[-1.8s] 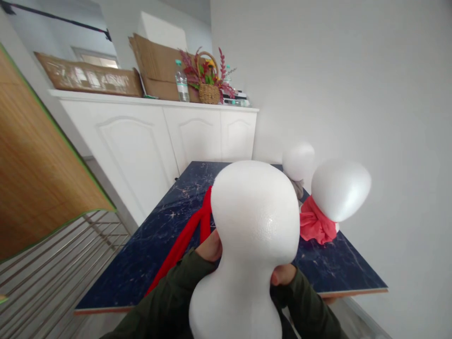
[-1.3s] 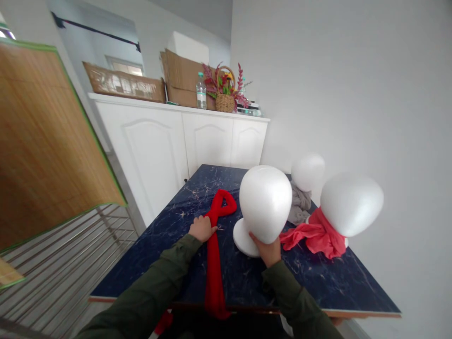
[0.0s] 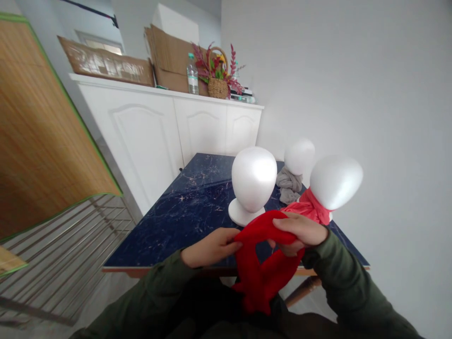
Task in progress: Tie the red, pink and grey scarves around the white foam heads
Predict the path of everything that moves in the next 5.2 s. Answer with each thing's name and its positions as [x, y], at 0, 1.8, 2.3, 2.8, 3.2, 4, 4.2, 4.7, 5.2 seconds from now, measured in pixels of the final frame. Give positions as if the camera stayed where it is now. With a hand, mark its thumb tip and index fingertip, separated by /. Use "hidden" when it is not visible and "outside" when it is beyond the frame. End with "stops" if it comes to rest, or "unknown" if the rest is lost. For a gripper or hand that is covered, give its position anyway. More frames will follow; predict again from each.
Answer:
white foam head: [253, 185] [253, 185] [253, 185] [253, 185] [253, 185] [253, 185] [253, 185] [250, 190] [360, 227]
red scarf: [258, 247] [256, 232] [255, 235] [276, 230] [285, 237] [261, 228] [257, 221] [250, 232] [325, 265]
left hand: [246, 243]/[251, 248] [251, 235]/[257, 239] unknown

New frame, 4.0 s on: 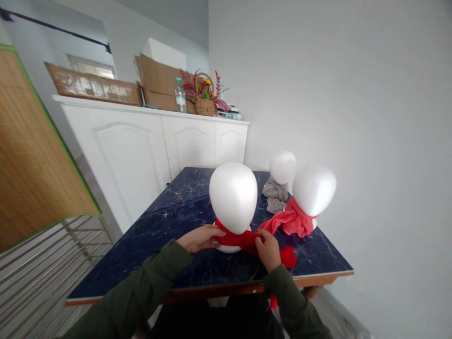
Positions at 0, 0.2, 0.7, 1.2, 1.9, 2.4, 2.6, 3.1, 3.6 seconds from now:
white foam head: [233, 202] [233, 202] [231, 203] [334, 233] [330, 230] stops
red scarf: [245, 242] [241, 235] [234, 248] [308, 276] [312, 270] stops
left hand: [227, 236]/[231, 234] [216, 228]/[220, 225] [225, 243]/[219, 219] [309, 289]/[296, 234] [238, 262]/[239, 247] [213, 266]/[225, 247] stops
right hand: [259, 239]/[253, 236] [261, 233]/[256, 233] [247, 246]/[246, 222] [325, 265]/[326, 253] [333, 306]/[360, 298] [221, 259]/[214, 245] stops

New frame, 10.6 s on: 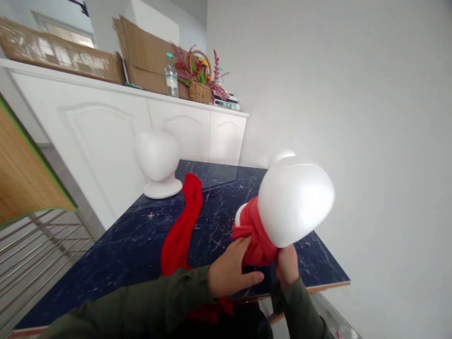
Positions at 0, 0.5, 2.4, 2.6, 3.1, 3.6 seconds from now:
white foam head: [291, 204] [251, 212] [251, 212] [251, 212] [202, 181] [133, 187]
pink scarf: [256, 235] [218, 233] [193, 232] [195, 244] stops
left hand: [260, 279]/[254, 238] [212, 234]/[218, 226] [203, 180]/[204, 174] [210, 213]/[213, 199] [203, 224]/[200, 199] [144, 221]/[138, 204]
right hand: [282, 236]/[276, 226] [260, 240]/[255, 237] [221, 283]/[212, 285] [264, 257]/[265, 251] [219, 242]/[217, 208] [160, 238]/[155, 210]

